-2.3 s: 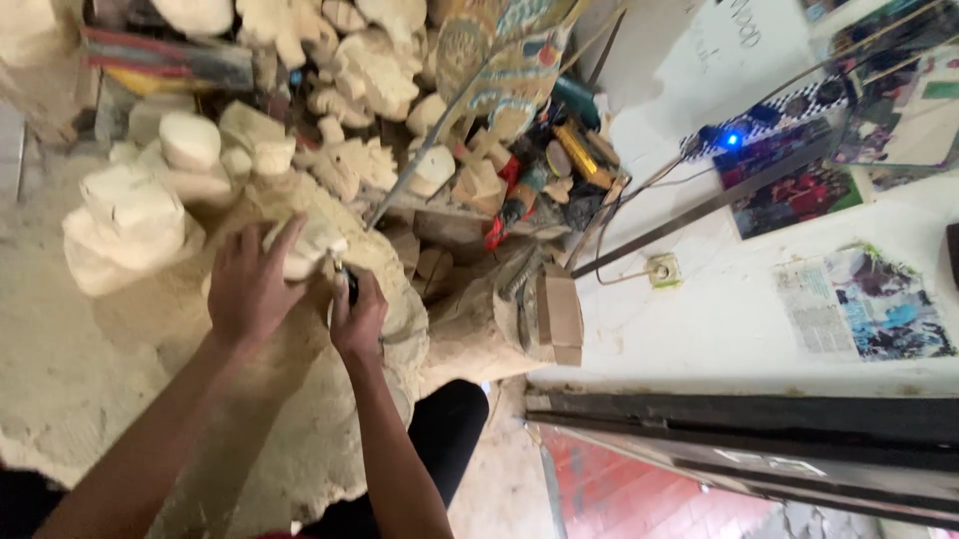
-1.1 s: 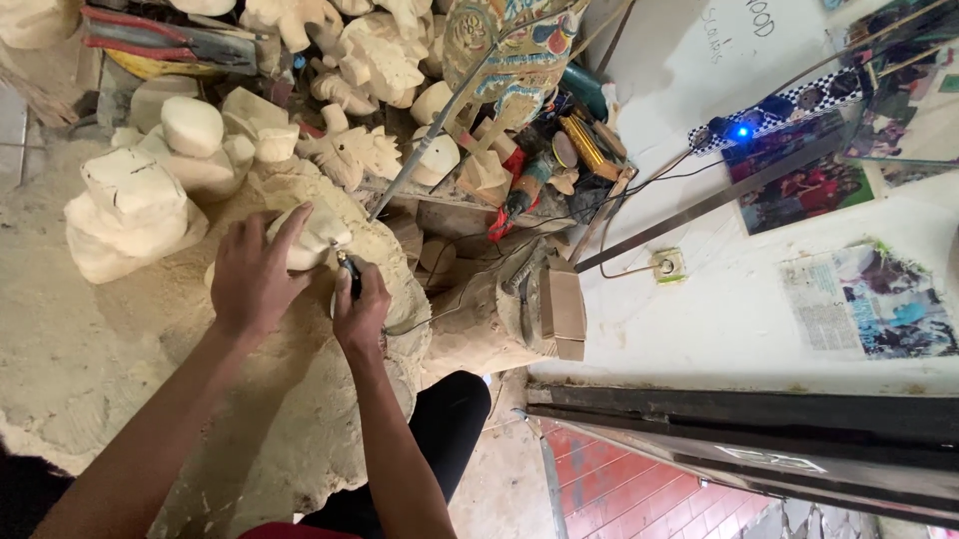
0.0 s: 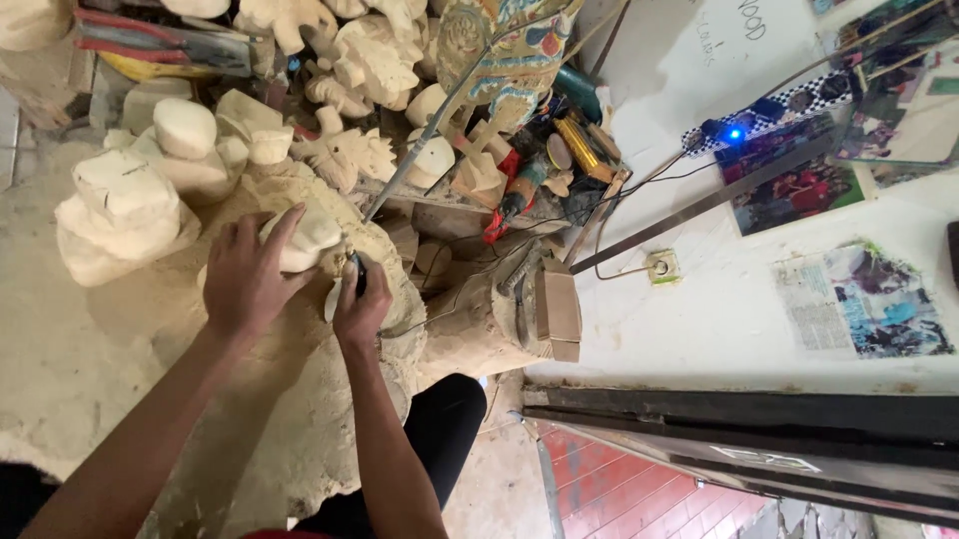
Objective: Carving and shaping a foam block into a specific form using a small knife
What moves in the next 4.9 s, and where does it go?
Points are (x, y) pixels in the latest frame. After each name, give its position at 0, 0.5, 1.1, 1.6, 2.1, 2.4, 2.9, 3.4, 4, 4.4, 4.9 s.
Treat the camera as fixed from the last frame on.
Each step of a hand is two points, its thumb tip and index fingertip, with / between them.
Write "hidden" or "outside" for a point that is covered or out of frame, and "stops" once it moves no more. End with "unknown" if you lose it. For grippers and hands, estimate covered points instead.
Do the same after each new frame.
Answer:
black rotary carving tool: (357, 274) (353, 269) (336, 278) (360, 270) (362, 277) (351, 279) (352, 273) (350, 274) (353, 275) (348, 278) (359, 271)
left hand: (311, 265)/(299, 205) (315, 265)/(303, 203) (313, 258)/(311, 195) (325, 261)/(332, 204) (307, 247)/(329, 214) (307, 244)/(318, 226) (307, 235)/(318, 227) (304, 238)/(316, 224) (307, 256)/(320, 222) stops
right hand: (351, 258)/(352, 255) (347, 263)/(350, 255) (326, 270)/(331, 260) (350, 266)/(358, 259) (353, 269)/(357, 264) (344, 272)/(344, 265) (349, 266)/(347, 260) (346, 270)/(345, 263) (352, 268)/(349, 260) (343, 272)/(344, 262) (357, 267)/(353, 258)

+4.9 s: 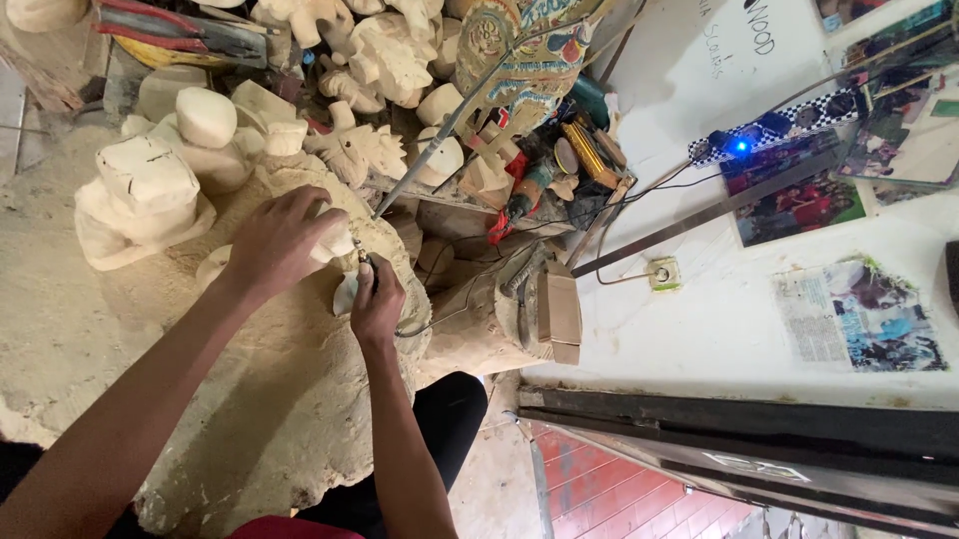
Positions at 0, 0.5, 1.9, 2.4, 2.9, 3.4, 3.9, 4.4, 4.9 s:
left hand: (320, 249)/(334, 223) (314, 240)/(334, 214) (308, 243)/(324, 204) (310, 240)/(329, 208) (304, 236)/(323, 204) (305, 242)/(325, 206) (302, 240)/(329, 210) (306, 256)/(332, 211) (303, 251)/(331, 208)

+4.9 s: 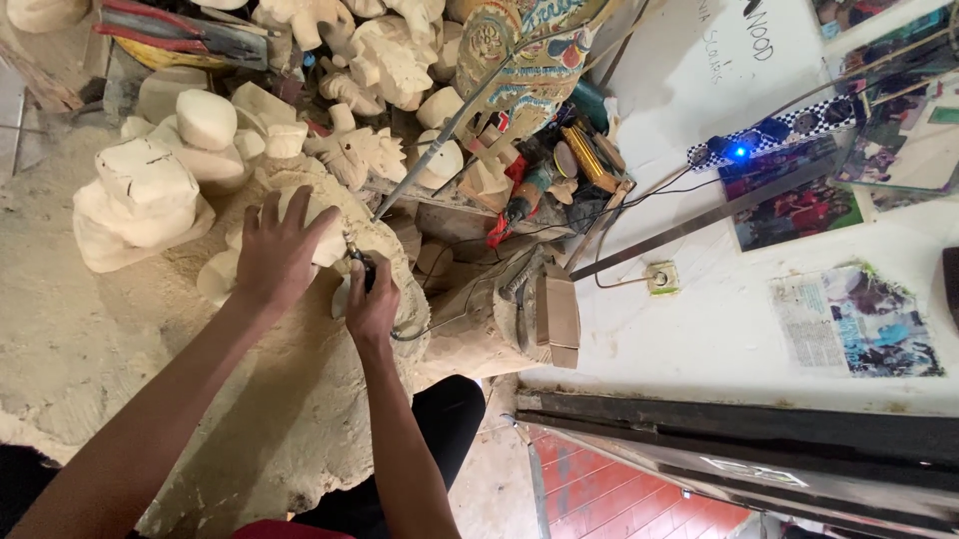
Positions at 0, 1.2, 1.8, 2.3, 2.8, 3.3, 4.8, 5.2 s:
left hand: (303, 251)/(332, 209) (305, 248)/(328, 206) (306, 245)/(325, 208) (310, 244)/(329, 208) (309, 243)/(326, 205) (307, 263)/(323, 204) (322, 282)/(304, 203) (318, 279)/(300, 201)
right hand: (353, 261)/(360, 257) (357, 260)/(364, 256) (355, 258)/(362, 262) (358, 260)/(364, 254) (357, 261)/(363, 256) (374, 264)/(373, 259) (345, 262)/(350, 263) (350, 258)/(354, 258)

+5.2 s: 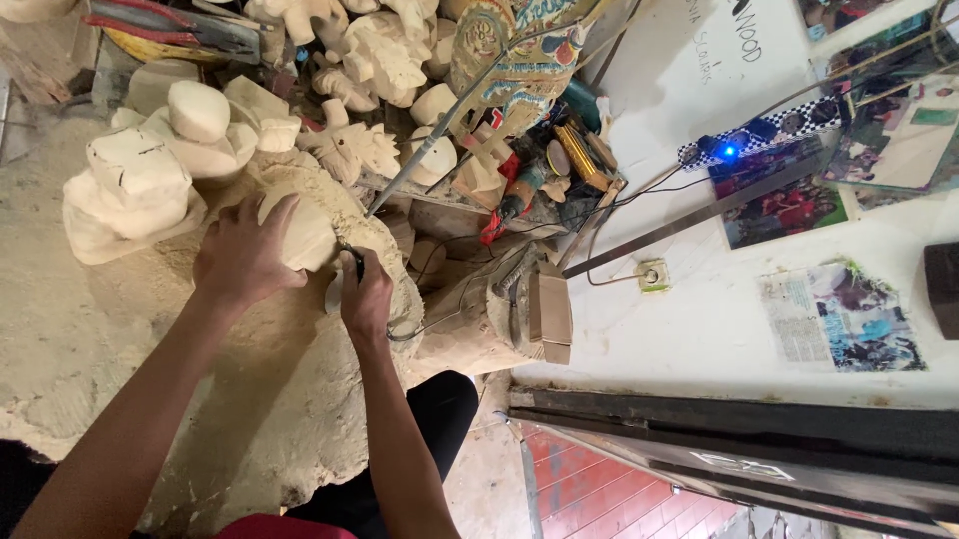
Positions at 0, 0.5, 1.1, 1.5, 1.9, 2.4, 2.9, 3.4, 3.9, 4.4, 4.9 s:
black rotary carving tool: (354, 260) (353, 261) (342, 267) (338, 273) (344, 268) (357, 261) (357, 262) (344, 267) (352, 262) stops
right hand: (343, 254)/(347, 253) (338, 254)/(345, 254) (328, 263)/(338, 262) (323, 269)/(332, 265) (332, 264)/(339, 261) (346, 255)/(352, 253) (349, 255)/(355, 252) (332, 267)/(341, 262) (341, 258)/(348, 253) stops

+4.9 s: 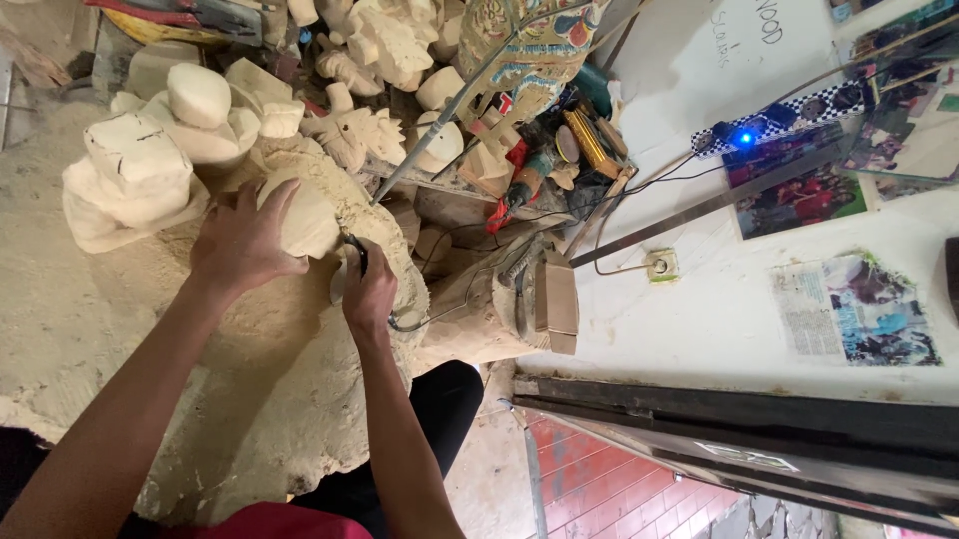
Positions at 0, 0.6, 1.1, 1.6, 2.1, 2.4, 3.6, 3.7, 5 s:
left hand: (319, 264)/(294, 182) (317, 264)/(296, 183) (316, 264)/(297, 180) (318, 261)/(295, 181) (320, 262)/(295, 180) (319, 263)/(295, 178) (319, 261)/(293, 181) (319, 260)/(293, 179) (320, 254)/(272, 186)

